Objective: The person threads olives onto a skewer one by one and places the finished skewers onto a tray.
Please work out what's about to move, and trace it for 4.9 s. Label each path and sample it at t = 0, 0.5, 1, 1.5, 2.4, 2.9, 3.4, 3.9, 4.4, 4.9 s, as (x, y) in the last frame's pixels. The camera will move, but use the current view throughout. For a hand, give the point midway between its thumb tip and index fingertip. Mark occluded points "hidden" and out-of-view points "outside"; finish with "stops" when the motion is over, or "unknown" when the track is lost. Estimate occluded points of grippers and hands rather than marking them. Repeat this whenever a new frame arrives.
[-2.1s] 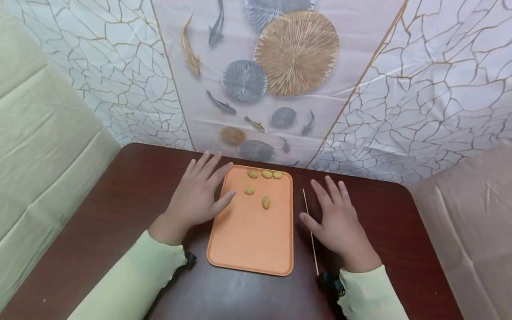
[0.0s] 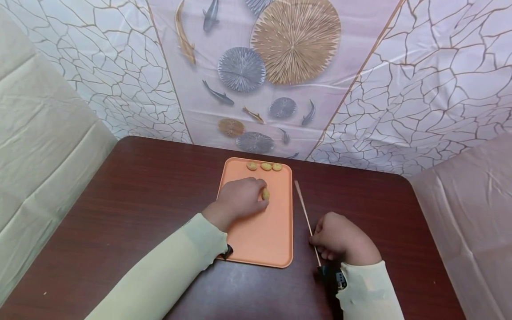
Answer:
wooden skewer: (309, 224) (309, 223) (311, 198) (285, 191) (277, 200) stops
green olive: (266, 194) (266, 194) (263, 190) (256, 187) (242, 176) (239, 174) (238, 174) (239, 176) (242, 179) (251, 185)
left hand: (267, 198) (269, 197) (270, 192) (264, 187) (249, 176) (246, 173) (247, 173) (247, 177) (250, 181) (258, 185)
right hand: (319, 242) (321, 239) (324, 222) (305, 215) (303, 216) stops

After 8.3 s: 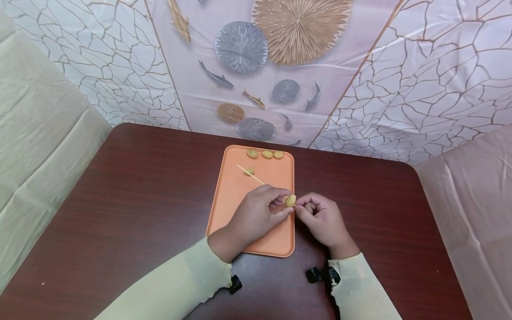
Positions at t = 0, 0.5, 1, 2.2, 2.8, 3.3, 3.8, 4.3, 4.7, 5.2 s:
wooden skewer: (274, 190) (284, 182) (287, 179) (285, 180) (282, 182) (279, 183) stops
green olive: (290, 201) (300, 194) (302, 192) (301, 193) (299, 195) (297, 196) (296, 197) stops
green olive: (249, 172) (249, 172) hidden hidden (248, 161) (243, 158) (240, 157) (242, 157) (242, 160) (248, 164)
left hand: (295, 202) (268, 175) (257, 171) (254, 175) (254, 161) (249, 158) (246, 156) (248, 158) (249, 162) (255, 165)
right hand: (300, 205) (308, 200) (311, 198) (309, 199) (308, 200) (307, 201) (306, 202) stops

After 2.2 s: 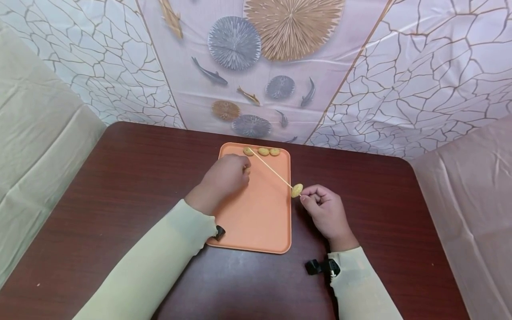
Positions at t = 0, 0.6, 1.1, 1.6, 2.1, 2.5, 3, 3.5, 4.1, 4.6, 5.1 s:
wooden skewer: (281, 177) (279, 179) (275, 180) stops
green olive: hidden (244, 159) (238, 156) (236, 154) (237, 155) (238, 158) (243, 162) (256, 169) (268, 178) (274, 183) (279, 188)
left hand: (250, 172) (249, 158) (245, 155) (242, 153) (243, 156) (245, 160) (250, 163) (264, 170) (274, 179) (280, 185) (286, 190)

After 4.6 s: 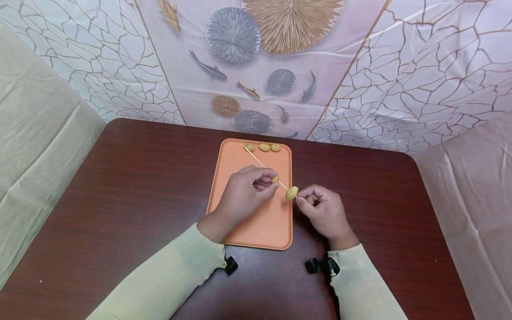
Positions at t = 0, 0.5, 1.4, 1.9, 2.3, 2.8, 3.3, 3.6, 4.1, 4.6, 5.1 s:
wooden skewer: (276, 180) (275, 179) (274, 180) (273, 181) (272, 180) (284, 170) stops
green olive: (292, 192) (291, 192) (290, 192) (289, 192) (288, 190) (298, 183) stops
green olive: (275, 180) (280, 184) (280, 186) (280, 187) (279, 185) (289, 177) stops
left hand: (281, 182) (287, 187) (287, 189) (285, 188) (285, 187) (271, 168) (257, 147) stops
right hand: (302, 198) (302, 198) (301, 199) (299, 199) (297, 198) (307, 192) stops

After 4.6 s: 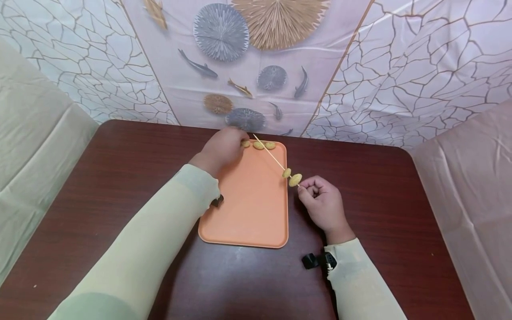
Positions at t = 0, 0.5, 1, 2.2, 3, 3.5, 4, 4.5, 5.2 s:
wooden skewer: (282, 166) (281, 167) (276, 171) (270, 175) stops
green olive: (295, 180) (294, 180) (292, 184) (288, 187) stops
green olive: (286, 173) (286, 174) (283, 179) (279, 182) stops
green olive: (246, 144) (244, 144) (239, 143) (233, 148) (233, 149) (235, 149) (237, 150) (240, 151) (246, 155)
left hand: (249, 146) (251, 145) (246, 143) (240, 148) (240, 149) (242, 149) (244, 151) (246, 152) (253, 155)

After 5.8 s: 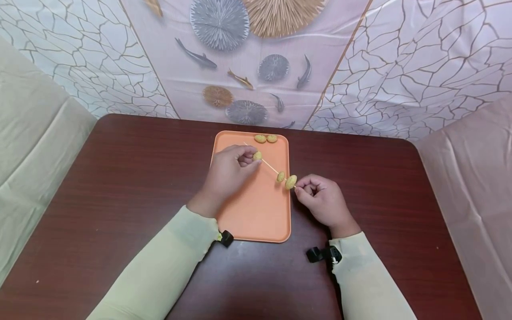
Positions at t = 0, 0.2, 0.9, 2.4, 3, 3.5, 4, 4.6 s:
wooden skewer: (274, 169) (275, 169) (275, 170) (275, 169) (287, 157) (295, 152) stops
green olive: (290, 181) (291, 182) (291, 181) (292, 179) (302, 171) (308, 167) stops
green olive: (280, 177) (280, 176) (280, 176) (282, 174) (293, 164) (299, 160) stops
green olive: (257, 156) (260, 158) (268, 165) (274, 168) (286, 157) (294, 151) stops
left hand: (264, 157) (266, 160) (274, 168) (279, 170) (275, 158) (279, 142) stops
right hand: (301, 189) (301, 189) (301, 189) (302, 186) (310, 179) (316, 176) stops

